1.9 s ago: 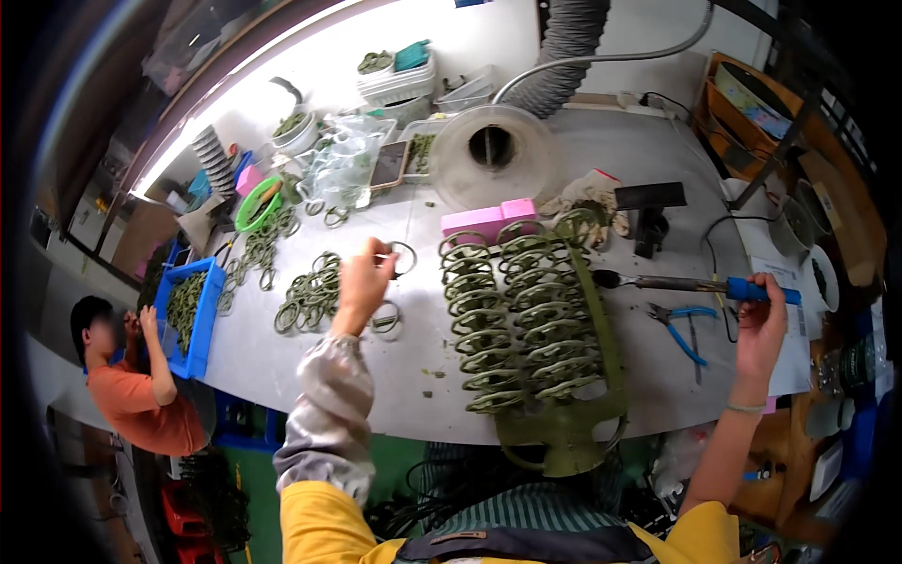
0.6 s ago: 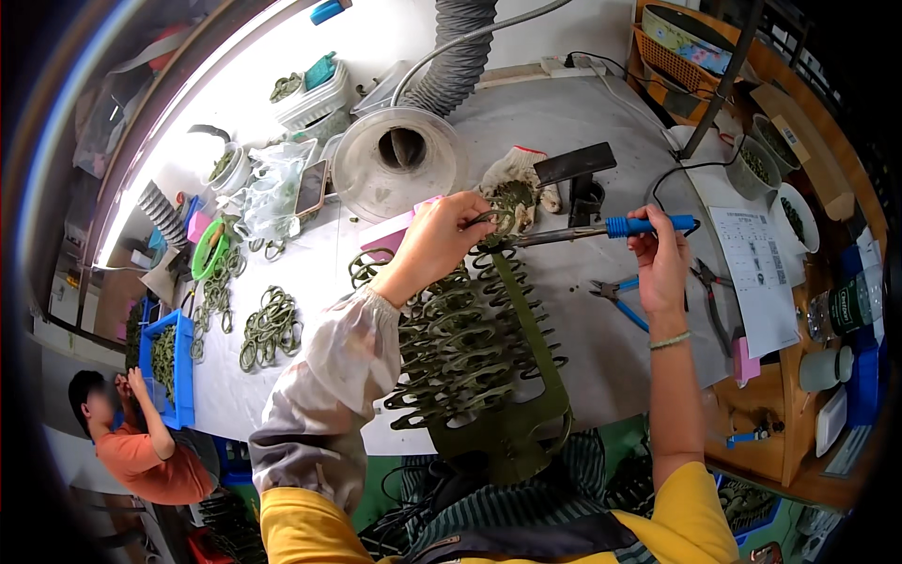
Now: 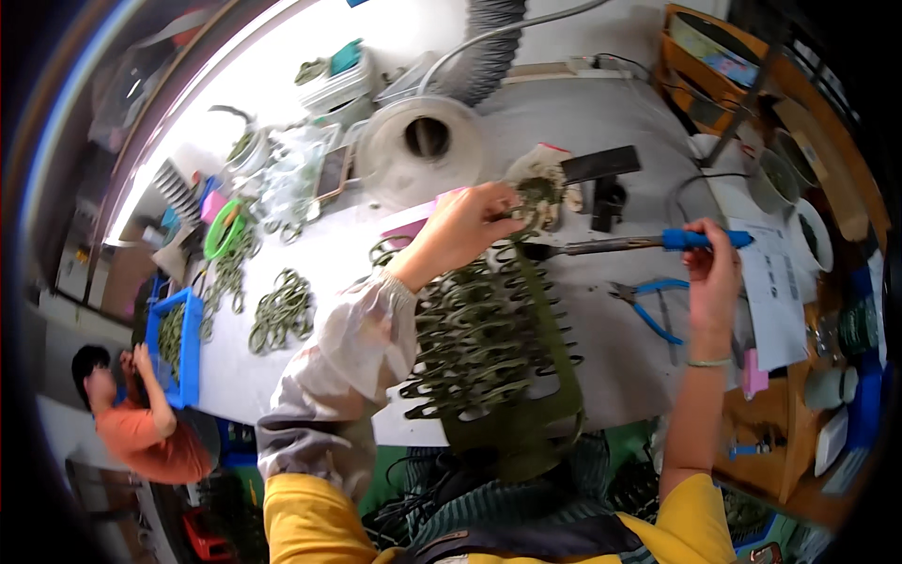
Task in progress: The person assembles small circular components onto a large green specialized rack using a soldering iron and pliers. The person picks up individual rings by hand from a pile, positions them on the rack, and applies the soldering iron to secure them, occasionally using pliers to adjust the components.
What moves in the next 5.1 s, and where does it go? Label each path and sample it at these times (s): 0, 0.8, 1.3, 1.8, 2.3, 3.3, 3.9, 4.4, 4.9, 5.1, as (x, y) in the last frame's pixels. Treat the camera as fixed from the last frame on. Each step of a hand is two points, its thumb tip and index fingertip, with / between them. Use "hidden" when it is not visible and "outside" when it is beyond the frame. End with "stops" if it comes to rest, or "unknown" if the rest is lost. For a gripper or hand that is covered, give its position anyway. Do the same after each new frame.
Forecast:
blue-handled soldering iron: (638, 243) (650, 260) (640, 245) (626, 242) (649, 253) (663, 273) (671, 274) (666, 274) (668, 276) (658, 269)
green ring component: hidden (341, 238) (536, 228) (529, 228) (529, 230) hidden hidden hidden hidden hidden
green ring component: hidden hidden hidden hidden hidden hidden hidden (347, 315) (332, 270) (471, 247)
left hand: (514, 224)/(509, 202) (339, 252)/(337, 249) (527, 235)/(526, 215) (522, 235)/(520, 215) (516, 236)/(514, 216) (316, 291)/(311, 296) (331, 301)/(336, 300) (346, 316)/(343, 311) (323, 281)/(325, 266) (448, 266)/(449, 238)
right hand: (714, 227)/(699, 230) (732, 243)/(716, 247) (705, 231)/(689, 233) (690, 226)/(675, 230) (722, 233)/(707, 237) (750, 256)/(740, 255) (757, 260)/(744, 261) (754, 257)/(740, 257) (751, 262)/(735, 260) (740, 254)/(724, 255)

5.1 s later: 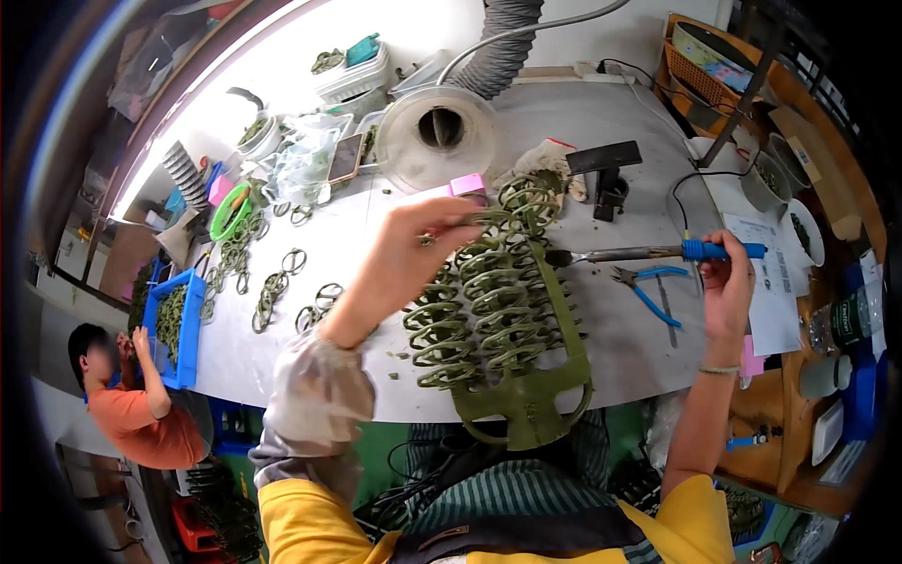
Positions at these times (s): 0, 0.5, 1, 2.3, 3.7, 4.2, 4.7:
blue-handled soldering iron: (658, 251) (644, 243) (639, 242) (664, 263) (661, 264) (667, 274) (677, 279)
green ring component: (492, 219) (550, 224) (550, 226) hidden hidden hidden hidden
green ring component: hidden hidden hidden (367, 251) (547, 242) hidden hidden
green ring component: hidden hidden hidden hidden hidden (350, 298) (435, 242)
left hand: (470, 234)/(471, 210) (547, 231)/(540, 212) (546, 233)/(540, 215) (356, 266)/(363, 250) (542, 248)/(541, 228) (359, 304)/(354, 294) (425, 248)/(431, 224)
right hand: (733, 237)/(718, 238) (703, 231)/(690, 233) (699, 229)/(686, 232) (739, 246)/(727, 247) (731, 248)/(719, 249) (742, 254)/(731, 258) (750, 264)/(736, 267)

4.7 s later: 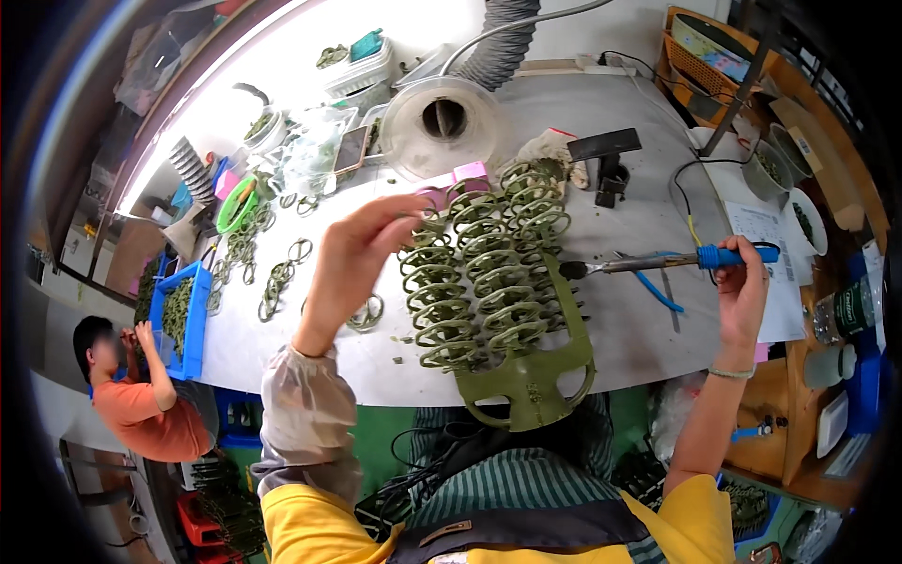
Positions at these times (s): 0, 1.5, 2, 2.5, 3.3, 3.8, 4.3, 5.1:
blue-handled soldering iron: (672, 259) (674, 267) (671, 269) (675, 269) (654, 261) (651, 262) (653, 260) (675, 285)
green ring component: hidden hidden (333, 276) (365, 218) (560, 252) (561, 250) (563, 251) hidden
left hand: (416, 231)/(422, 208) (490, 216)/(489, 199) (321, 290)/(325, 279) (350, 220)/(362, 217) (561, 262)/(553, 240) (559, 261)/(552, 241) (562, 263)/(554, 242) (316, 270)/(299, 281)
right hand: (746, 242)/(732, 246) (748, 245)/(736, 248) (748, 246)/(737, 249) (752, 251)/(739, 254) (719, 243)/(704, 244) (715, 240)/(701, 242) (717, 240)/(703, 242) (752, 256)/(741, 263)

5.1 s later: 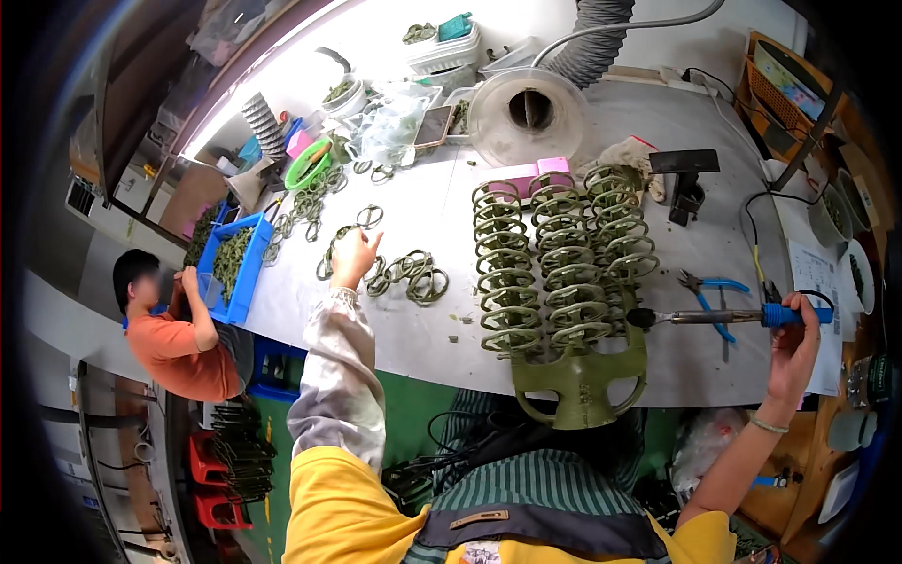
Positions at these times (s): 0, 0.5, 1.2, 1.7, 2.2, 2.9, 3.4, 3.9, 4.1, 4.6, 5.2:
blue-handled soldering iron: (734, 316) (745, 323) (733, 309) (725, 303) (744, 324) (746, 333) (735, 324) (722, 316) (727, 317) (745, 339) (744, 344)
green ring component: hidden (386, 232) (649, 284) (648, 284) (644, 270) hidden hidden hidden hidden hidden hidden
green ring component: hidden hidden hidden hidden hidden (393, 235) (648, 298) (648, 299) (648, 299) hidden hidden
left hand: (388, 236)/(368, 244) (381, 230)/(382, 224) (639, 291)/(638, 267) (636, 288)/(635, 268) (619, 268)/(621, 241) (384, 242)/(389, 240) (636, 309)/(644, 285) (640, 306)/(644, 285) (641, 306)/(643, 285) (539, 239)/(542, 220) (402, 224)/(405, 216)
right hand: (808, 301)/(798, 306) (818, 313)/(809, 314) (793, 301)/(781, 300) (784, 293)/(771, 295) (817, 317)/(807, 318) (819, 325)/(810, 325) (802, 313)/(790, 313) (784, 305)/(772, 308) (790, 307)/(778, 308) (815, 328)/(805, 329) (817, 334)/(807, 336)

